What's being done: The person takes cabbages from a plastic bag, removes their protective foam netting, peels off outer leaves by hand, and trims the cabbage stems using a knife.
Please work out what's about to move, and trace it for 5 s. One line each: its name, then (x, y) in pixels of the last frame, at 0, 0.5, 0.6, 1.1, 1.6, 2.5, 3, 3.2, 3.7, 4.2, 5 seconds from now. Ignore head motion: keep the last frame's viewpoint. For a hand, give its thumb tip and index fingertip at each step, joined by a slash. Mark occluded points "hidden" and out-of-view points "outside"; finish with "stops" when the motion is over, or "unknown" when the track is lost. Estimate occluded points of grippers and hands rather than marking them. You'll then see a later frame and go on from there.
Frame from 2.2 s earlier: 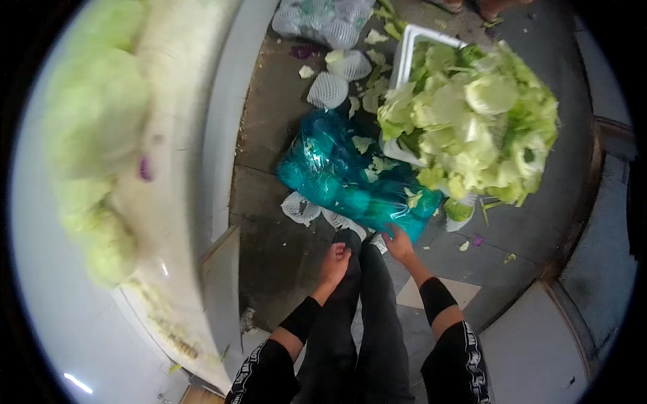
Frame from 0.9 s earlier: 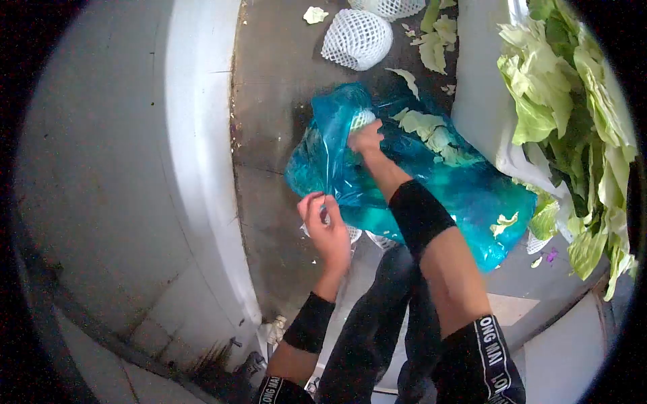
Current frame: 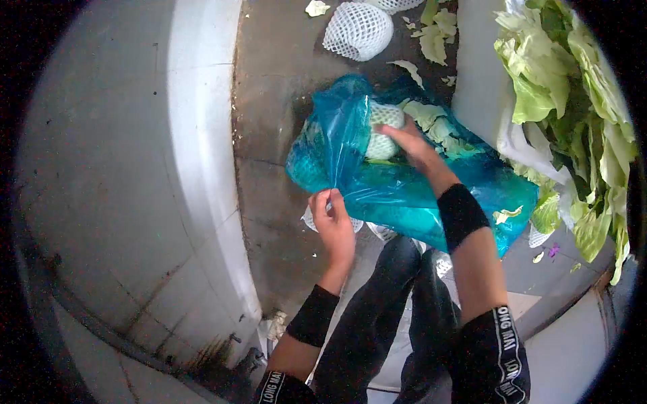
teal plastic bag: (399, 177) (482, 150) stops
green cabbage: (378, 130) (428, 149) (444, 177) hidden hidden outside outside outside outside outside outside
white foam net: (379, 129) (433, 147) (452, 178) hidden hidden outside hidden hidden hidden hidden hidden
left hand: (335, 192)/(337, 194) (398, 217)/(356, 192) (372, 228)/(360, 204) unknown
right hand: (378, 129)/(392, 112) (452, 158)/(434, 140) (476, 196)/(450, 157) unknown

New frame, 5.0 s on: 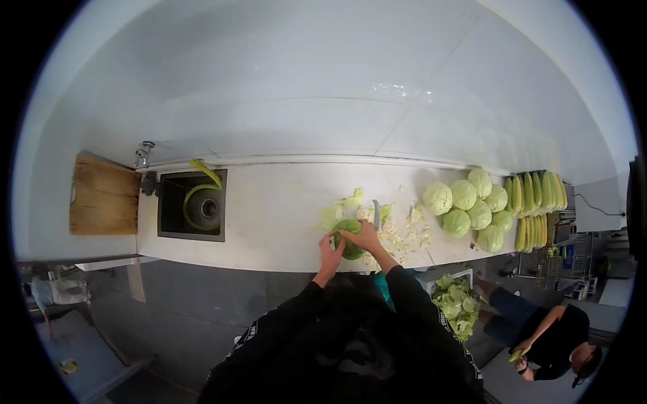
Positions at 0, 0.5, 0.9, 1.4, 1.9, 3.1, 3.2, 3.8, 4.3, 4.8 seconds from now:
green cabbage: (348, 238) (355, 248) (355, 251) (340, 239) (321, 254) (333, 251) (333, 249) (331, 240) (342, 231) (340, 243)
dark green cabbage leaves: hidden hidden (373, 241) (379, 253) (345, 237) (355, 238) (354, 238) (357, 246) (395, 263) (439, 341)
left hand: (344, 241)/(337, 232) (351, 250)/(347, 230) (350, 253)/(346, 233) (339, 250)/(335, 225) (314, 263)/(307, 239) (332, 266)/(327, 238) (330, 263)/(326, 236) (322, 247)/(317, 230) (341, 230)/(329, 227) (340, 253)/(323, 235)
right hand: (343, 232)/(359, 219) (358, 237)/(373, 232) (372, 244)/(373, 242) (376, 262)/(378, 257) (341, 243)/(343, 241) (351, 243)/(355, 243) (351, 244)/(355, 244) (354, 256)/(363, 249) (396, 272)/(404, 269) (433, 341)/(433, 343)

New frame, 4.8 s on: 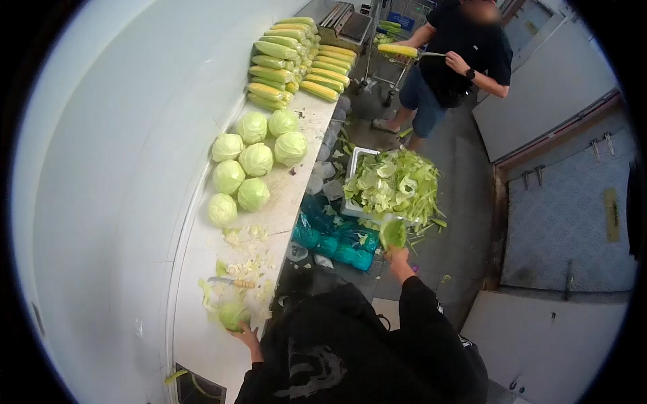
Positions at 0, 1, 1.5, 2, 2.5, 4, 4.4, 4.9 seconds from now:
left hand: (240, 320)/(226, 325) (252, 320)/(226, 313) (232, 323)/(225, 320) (235, 320)/(231, 318) (231, 317)/(223, 313) (241, 320)/(220, 314) (229, 325)/(225, 324) (226, 323)/(225, 321)
right hand: (387, 243)/(392, 241) (263, 282)/(259, 275) (234, 320)/(216, 303) (235, 325)/(222, 306) (231, 321)/(222, 308) (230, 288)/(232, 283) (233, 319)/(231, 305) (229, 316)/(226, 306)

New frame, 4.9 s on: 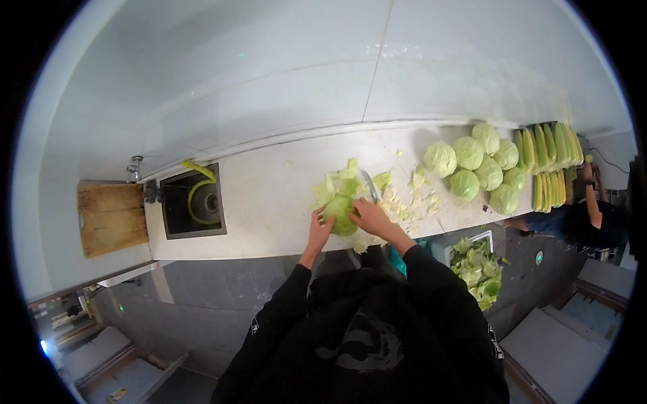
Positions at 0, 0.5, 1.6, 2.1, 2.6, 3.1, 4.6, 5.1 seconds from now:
green cabbage leaves: (369, 206) (367, 205) (357, 233) (361, 230) (464, 269) hidden hidden hidden
left hand: (333, 216)/(326, 209) (352, 219)/(326, 199) (342, 241)/(338, 210) (327, 226)/(313, 205) (340, 225)/(325, 201) (346, 226)/(328, 204) (336, 230)/(323, 218) (337, 226)/(328, 218)
right hand: (348, 218)/(356, 209) (374, 198)/(380, 196) (353, 212)/(357, 205) (360, 210)/(367, 205) (473, 268)/(468, 263) (450, 272)/(452, 271) (348, 225)/(350, 221) (354, 237)/(354, 233)

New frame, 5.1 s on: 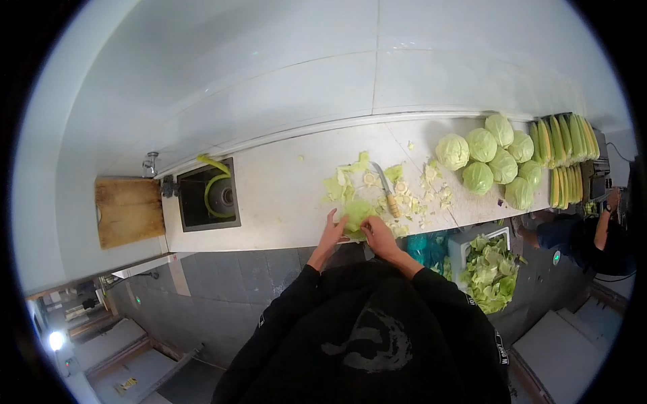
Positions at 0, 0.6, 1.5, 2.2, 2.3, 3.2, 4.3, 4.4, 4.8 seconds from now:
green cabbage: (356, 218) (358, 215) (362, 220) (358, 220) (356, 218) (354, 217) (354, 218) (354, 217) (344, 211)
light green cabbage leaves: hidden (364, 239) hidden (386, 217) (386, 216) (375, 202) (377, 201) (377, 201) (405, 211)
left hand: (347, 218)/(339, 210) (349, 208)/(338, 206) (352, 222)/(342, 209) (357, 216)/(342, 216) (352, 216)/(343, 217) (346, 217)/(352, 215) (345, 217)/(349, 217) (344, 217)/(349, 218) (340, 213)/(347, 208)
right hand: (364, 229)/(365, 225) (377, 240)/(373, 238) (369, 218)/(380, 208) (398, 216)/(402, 212) (397, 214)/(403, 210) (367, 216)/(371, 208) (377, 216)/(380, 204) (378, 216)/(381, 204) (405, 225)/(407, 220)

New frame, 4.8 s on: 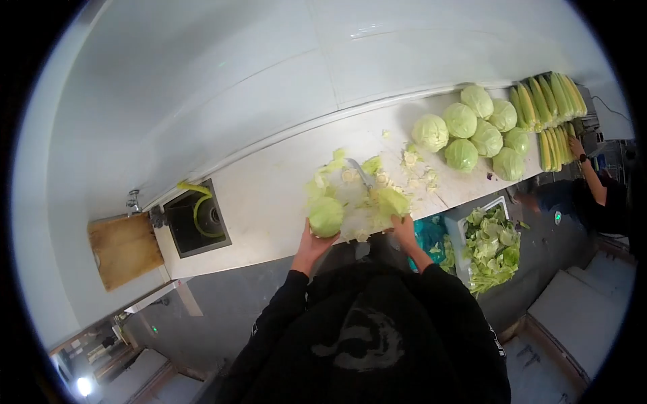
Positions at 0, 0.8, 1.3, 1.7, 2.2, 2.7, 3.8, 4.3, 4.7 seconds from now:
green cabbage: (326, 216) (337, 212) (337, 212) (337, 212) (338, 211) (331, 209) (328, 207) (331, 210) (342, 216)
small pale cabbage leaf: hidden hidden hidden hidden (360, 210) (358, 210) (360, 207) (413, 228) hidden
left hand: (320, 220)/(328, 211) (325, 217)/(338, 214) (325, 217)/(340, 212) (325, 217)/(340, 213) (326, 216)/(340, 213) (338, 221)/(328, 208) (310, 205)/(322, 208) (323, 213)/(327, 206) (335, 209)/(321, 202)
right hand: (393, 216)/(394, 211) (362, 223)/(366, 209) (351, 220)/(360, 208) (349, 218)/(356, 217) (359, 217)/(365, 216) (361, 210)/(368, 201) (361, 211)/(368, 208) (413, 228)/(413, 228) (477, 252)/(474, 251)

